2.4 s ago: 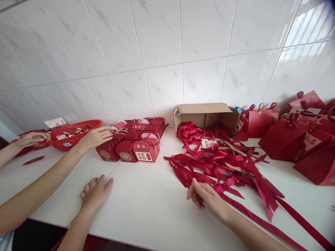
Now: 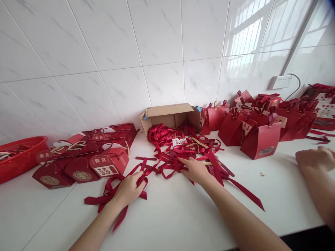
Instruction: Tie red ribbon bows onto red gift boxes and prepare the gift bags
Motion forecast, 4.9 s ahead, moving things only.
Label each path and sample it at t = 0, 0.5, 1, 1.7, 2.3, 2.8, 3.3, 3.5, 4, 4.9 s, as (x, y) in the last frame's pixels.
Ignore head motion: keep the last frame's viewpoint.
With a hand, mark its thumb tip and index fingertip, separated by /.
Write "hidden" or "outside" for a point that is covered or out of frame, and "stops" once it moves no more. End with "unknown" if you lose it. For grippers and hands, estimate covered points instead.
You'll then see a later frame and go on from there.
bundle of red satin ribbons: (118, 192) (106, 193) (111, 188) (118, 184) (129, 200) (126, 204) (125, 207) (124, 207) (120, 200) (119, 205)
bunch of red satin ribbons: (181, 159) (182, 131) (180, 109) (150, 140) hidden hidden hidden hidden hidden hidden
small bunch of red ribbons: hidden hidden hidden hidden hidden (207, 171) (207, 171) (207, 171) (212, 166) (192, 119)
left hand: (144, 179)/(147, 177) (131, 174)/(133, 176) (125, 168)/(127, 161) (121, 158)/(136, 148) (145, 166)/(145, 155) unknown
right hand: (184, 169)/(180, 158) (183, 116)/(183, 116) (181, 89)/(181, 89) (143, 117)/(139, 117) (157, 162)/(151, 165) (163, 182)/(157, 183) (194, 149)/(193, 149) (210, 140)/(208, 140) (204, 154)/(209, 155) (203, 95)/(196, 98)

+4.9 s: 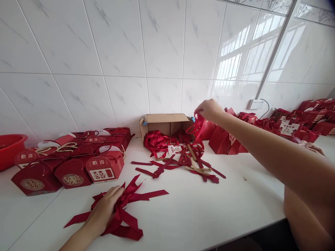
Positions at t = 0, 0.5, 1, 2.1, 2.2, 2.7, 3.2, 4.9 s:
bundle of red satin ribbons: (118, 209) (123, 202) (134, 197) (138, 199) (138, 200) (133, 200) (129, 208) (132, 202)
small bunch of red ribbons: (198, 127) (154, 91) hidden hidden hidden hidden hidden hidden
red satin ribbon: hidden hidden hidden (201, 154) (201, 150) (196, 127) (96, 156) hidden
left hand: (110, 208)/(126, 189) (134, 191)/(129, 184) (145, 172)/(146, 168) (144, 168)/(139, 181) (144, 168)/(138, 182) (139, 169)/(133, 182) (114, 180)/(129, 191) (136, 168)/(138, 174)
right hand: (201, 110)/(196, 111) (174, 72)/(169, 66) (144, 185)/(140, 189) (199, 143)/(200, 145) (200, 144)/(201, 146) (198, 117)/(202, 119) (127, 147)/(118, 148) (189, 109)/(185, 108)

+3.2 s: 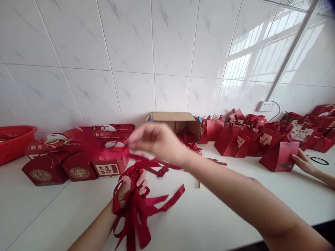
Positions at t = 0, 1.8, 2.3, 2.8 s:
bundle of red satin ribbons: (135, 206) (137, 200) (135, 202) (140, 198)
left hand: (122, 176)/(135, 188) (142, 165)/(144, 172) (143, 169)/(143, 176) (153, 175)/(146, 175)
right hand: (138, 143)/(128, 144) (199, 108)/(195, 107) (143, 202)/(136, 200) (231, 150)/(227, 151)

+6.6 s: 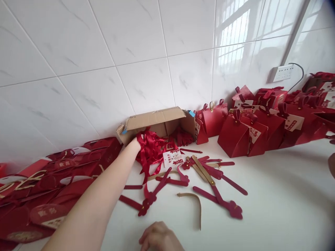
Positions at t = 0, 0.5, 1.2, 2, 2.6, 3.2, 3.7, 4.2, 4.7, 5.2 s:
bundle of red satin ribbons: (145, 178) (149, 152) (148, 149) (149, 150) (147, 147) (144, 144) (146, 143) (149, 149) stops
curved gold strap: (197, 200) (197, 200) (197, 200) (197, 200) (197, 200) (197, 200) (197, 200) (197, 200) (192, 205) (186, 212)
right hand: outside (221, 210)/(227, 230) (302, 180)/(331, 176) (311, 174)/(327, 180) (310, 177)/(329, 184) (307, 179)/(326, 177) (309, 170)/(329, 178) (282, 181)/(293, 188) (176, 207)/(170, 187) (179, 198)/(178, 202)

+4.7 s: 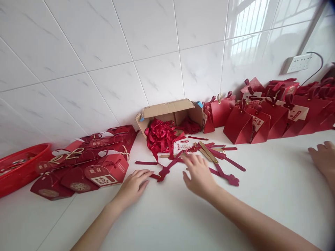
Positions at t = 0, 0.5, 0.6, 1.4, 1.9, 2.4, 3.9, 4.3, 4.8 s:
curved gold strap: (197, 174) (192, 178) (183, 175) (190, 198) (192, 205) hidden hidden hidden hidden
bunch of maroon and gold straps: hidden hidden hidden (189, 181) (190, 185) (202, 170) (192, 187) (191, 186) (190, 189)
left hand: (147, 180)/(153, 173) (152, 183)/(155, 184) (158, 183)/(159, 183) (147, 167)/(151, 163) (164, 171)/(163, 174) (176, 163)/(171, 162) (177, 173)/(177, 171) (182, 160)/(178, 168) (180, 166)/(175, 173)
right hand: (185, 174)/(180, 160) (187, 168)/(186, 170) (179, 171)/(182, 171) (184, 168)/(185, 173) (179, 167)/(185, 179) (199, 149)/(192, 158) (180, 169)/(180, 175) (186, 174)/(186, 177) (183, 172)/(181, 176)

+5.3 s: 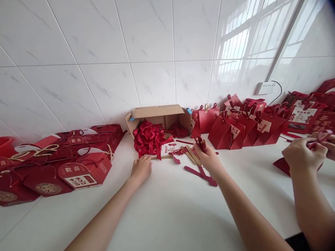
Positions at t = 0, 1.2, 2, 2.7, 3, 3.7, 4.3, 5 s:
bunch of maroon and gold straps: hidden (200, 158) (197, 153) (188, 130) (179, 124) (182, 141) stops
plain maroon strap: (215, 166) (215, 166) (215, 166) (215, 166) (215, 166) (215, 166) (202, 158) hidden
left hand: (151, 161)/(155, 158) (181, 170)/(176, 173) (171, 164)/(170, 170) (170, 164)/(170, 171) (170, 163)/(170, 171) (172, 168)/(173, 171) (172, 171)/(173, 167) (172, 172)/(174, 166)

